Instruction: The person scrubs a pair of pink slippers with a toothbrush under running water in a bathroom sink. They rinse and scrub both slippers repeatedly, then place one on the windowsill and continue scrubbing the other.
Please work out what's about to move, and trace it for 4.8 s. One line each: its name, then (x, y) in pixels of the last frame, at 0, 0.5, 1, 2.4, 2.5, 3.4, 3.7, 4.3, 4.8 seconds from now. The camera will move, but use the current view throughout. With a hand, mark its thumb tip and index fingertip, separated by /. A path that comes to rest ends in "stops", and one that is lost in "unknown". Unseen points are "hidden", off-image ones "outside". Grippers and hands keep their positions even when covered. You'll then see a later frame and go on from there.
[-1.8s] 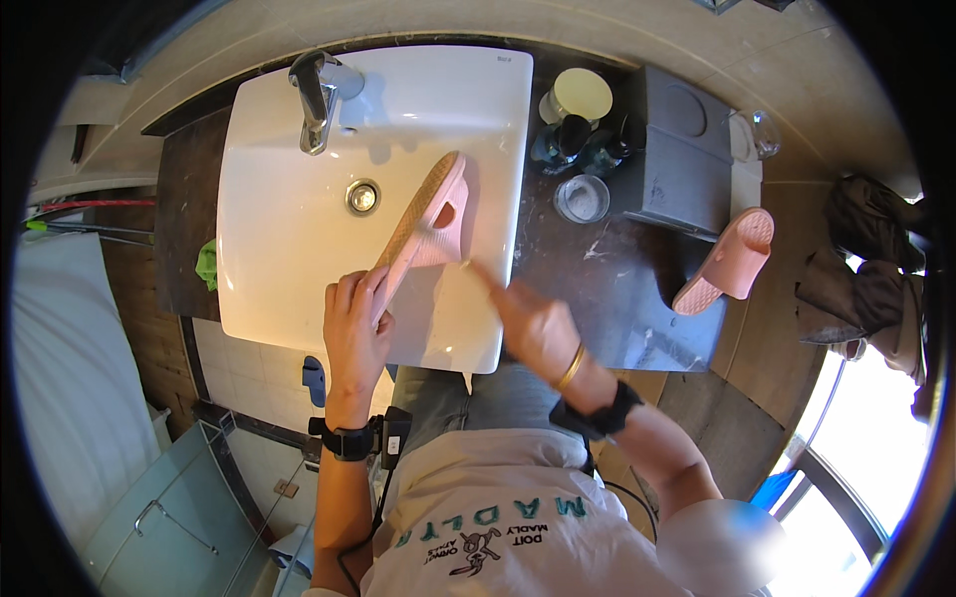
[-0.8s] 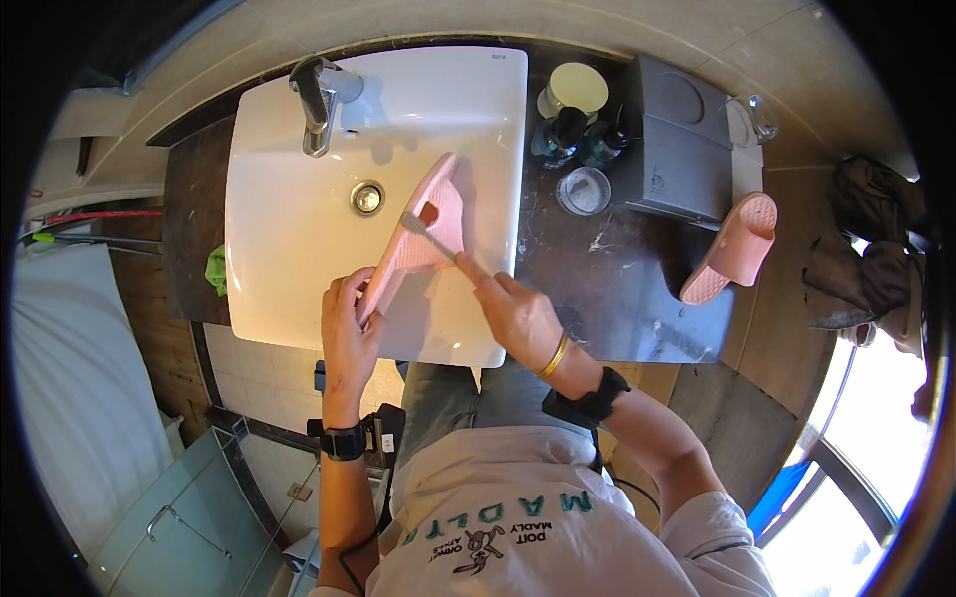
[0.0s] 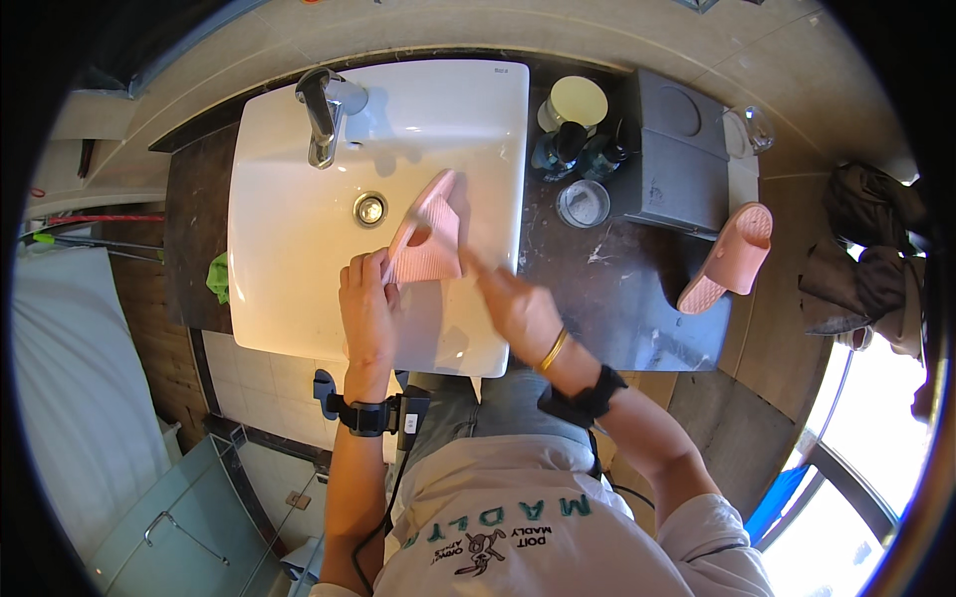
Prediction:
pink slipper: (423, 240) (410, 249) (409, 254) (425, 232) (426, 232) (425, 229) (420, 238) (406, 258) (405, 258)
toothbrush: (451, 245) (440, 269) (455, 247) (516, 242) (513, 243) (552, 253) (600, 223) (599, 218) (479, 310)
left hand: (381, 283)/(384, 252) (363, 290)/(367, 257) (385, 273)/(381, 235) (394, 249)/(394, 219) (401, 251)/(392, 220) (430, 254)/(399, 217) (421, 269)/(399, 227) (398, 305)/(387, 263) (406, 304)/(384, 264)
right hand: (493, 287)/(475, 240) (486, 308)/(460, 266) (496, 293)/(478, 249) (533, 289)/(532, 250) (534, 289)/(534, 250) (574, 299)/(571, 258) (612, 254)/(610, 227) (607, 251)/(600, 225) (509, 335)/(486, 298)

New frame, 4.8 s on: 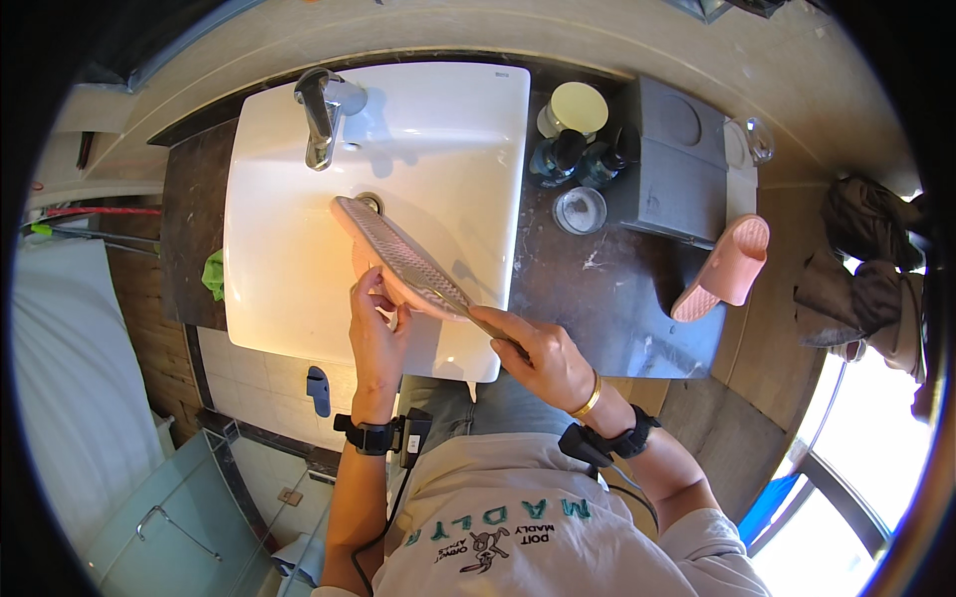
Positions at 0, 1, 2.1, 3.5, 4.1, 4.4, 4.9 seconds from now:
pink slipper: (400, 261) (379, 273) (374, 268) (370, 260) (371, 256) (371, 254) (411, 242)
toothbrush: (472, 316) (407, 295) (424, 263) (385, 300) (384, 301) (382, 300) (548, 231)
left hand: (401, 307)/(379, 267) (353, 326)/(360, 300) (343, 324)/(345, 297) (336, 317)/(338, 289) (334, 315)/(338, 286) (332, 312)/(335, 285) (346, 283)/(357, 269)
right hand: (502, 342)/(480, 306) (457, 329)/(428, 294) (463, 316)/(435, 274) (440, 329)/(408, 289) (442, 317)/(410, 282) (434, 324)/(401, 288) (562, 278)/(562, 245)

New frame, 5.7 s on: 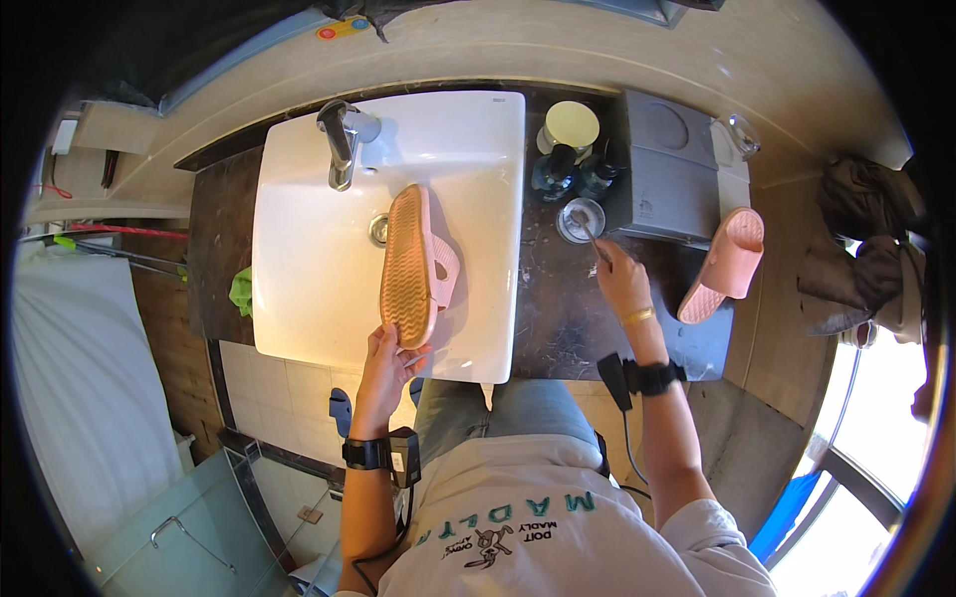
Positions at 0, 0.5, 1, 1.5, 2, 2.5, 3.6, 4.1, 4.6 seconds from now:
pink slipper: (414, 266) (417, 245) (417, 238) (416, 231) (412, 232) (405, 237) (367, 242) (364, 255) (360, 255)
toothbrush: (593, 240) (477, 299) (444, 318) (442, 291) (424, 273) (413, 307) (404, 301) (390, 329) (386, 299)
left hand: (389, 326)/(401, 323) (388, 300)/(411, 290) (388, 289)/(405, 275) (380, 291)/(401, 276) (387, 292)/(412, 276) (387, 300)/(408, 281) (361, 297)/(399, 283) (311, 305)/(317, 294) (309, 302)/(317, 298)
right hand: (598, 256)/(595, 240) (512, 346)/(500, 310) (508, 347)/(474, 313) (494, 339)/(466, 298) (471, 333)/(449, 290) (459, 341)/(435, 307) (448, 338)/(429, 303) (435, 360)/(411, 324) (427, 349)/(408, 316)

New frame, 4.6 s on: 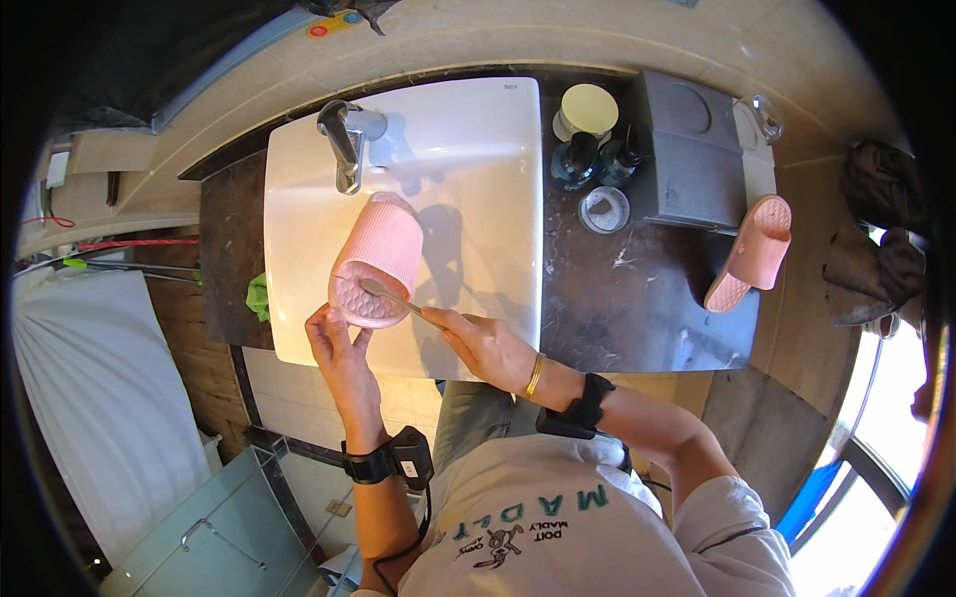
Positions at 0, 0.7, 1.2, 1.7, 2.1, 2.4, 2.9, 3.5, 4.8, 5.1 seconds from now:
pink slipper: (376, 260) (380, 270) (424, 275) (415, 278) (419, 290) (415, 287) (405, 271) (410, 282) (403, 265) (405, 264)
toothbrush: (406, 304) (408, 334) (448, 299) (460, 307) (442, 322) (446, 290) (452, 274) (428, 295) (459, 233) (459, 229)
left hand: (326, 313)/(334, 306) (339, 325)/(341, 319) (425, 339)/(387, 324) (410, 355)/(397, 337) (383, 368)/(374, 358) (377, 360)/(360, 345) (401, 315)/(379, 300) (375, 311)/(369, 300) (405, 286)/(391, 260) (400, 285)/(387, 264)
right hand: (451, 353)/(431, 321) (453, 363)/(428, 333) (483, 331)/(470, 302) (506, 343)/(480, 307) (490, 352)/(455, 319) (494, 321)/(465, 291) (491, 305)/(466, 271) (465, 317)/(440, 291) (491, 276)/(473, 234) (488, 274)/(475, 234)

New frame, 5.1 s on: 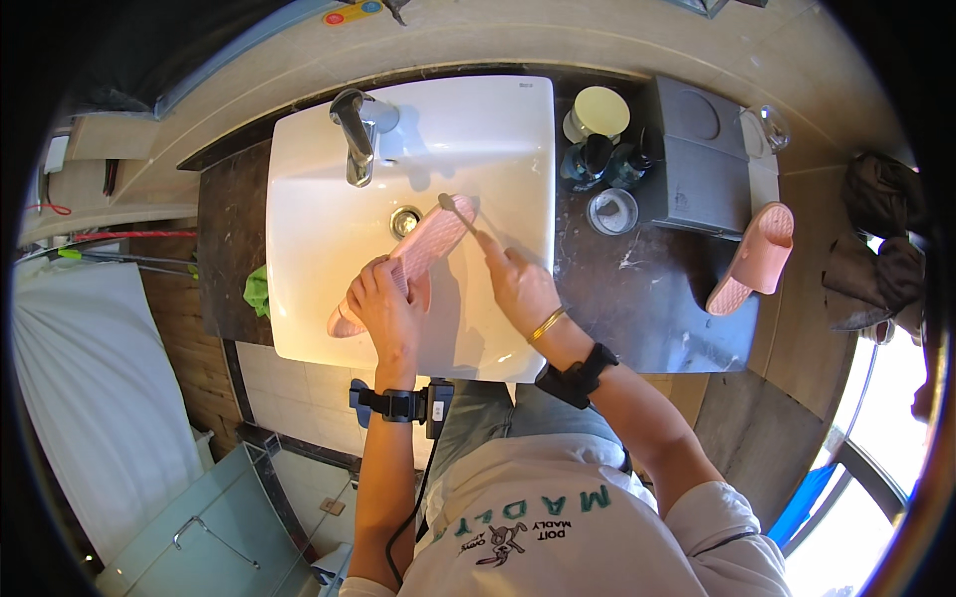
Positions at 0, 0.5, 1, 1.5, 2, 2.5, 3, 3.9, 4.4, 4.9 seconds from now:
pink slipper: (412, 260) (416, 258) (424, 253) (453, 248) (450, 253) (473, 259) (454, 241) (475, 262) stops
toothbrush: (469, 225) (436, 267) (471, 240) (483, 217) (466, 233) (613, 234) (618, 224) (486, 250) (517, 211) (513, 213)
left hand: (406, 281)/(394, 259) (405, 278)/(391, 261) (415, 265)/(403, 249) (430, 235)/(417, 227) (423, 230)/(412, 228) (454, 247)/(448, 234) (427, 220)/(420, 218) (442, 240)/(438, 238) stops
right hand: (497, 272)/(486, 231) (475, 302)/(448, 263) (493, 287)/(479, 248) (509, 268)/(501, 225) (499, 277)/(493, 235) (617, 256)/(618, 244) (625, 253)/(623, 235) (544, 290)/(525, 246) (547, 280)/(540, 232) (543, 283)/(541, 238)

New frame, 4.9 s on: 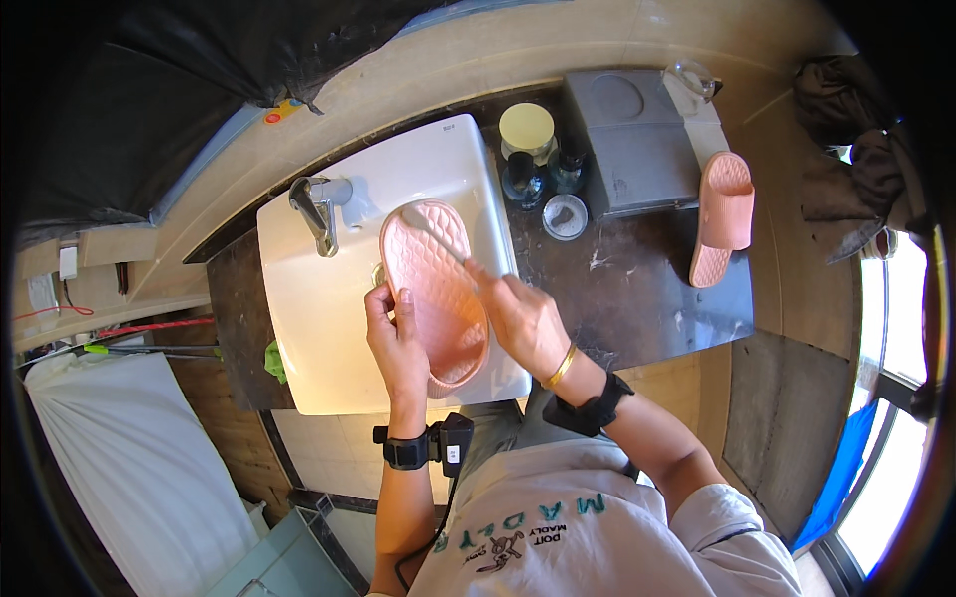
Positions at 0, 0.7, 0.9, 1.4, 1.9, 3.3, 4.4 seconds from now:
pink slipper: (436, 296) (429, 288) (423, 289) (401, 298) (395, 290) (391, 303) (390, 302)
toothbrush: (451, 249) (437, 256) (436, 257) (405, 300) (411, 302) (410, 292) (400, 283)
left hand: (401, 288)/(400, 286) (395, 286)/(391, 280) (393, 290)/(377, 272) (371, 285)/(339, 265) (377, 293)/(355, 266) (360, 298)/(342, 287) (355, 296)/(339, 288)
right hand: (497, 304)/(478, 264) (485, 310)/(463, 272) (481, 308)/(461, 269) (465, 342)/(432, 311) (475, 333)/(433, 297) (460, 339)/(423, 303) (444, 339)/(422, 297)

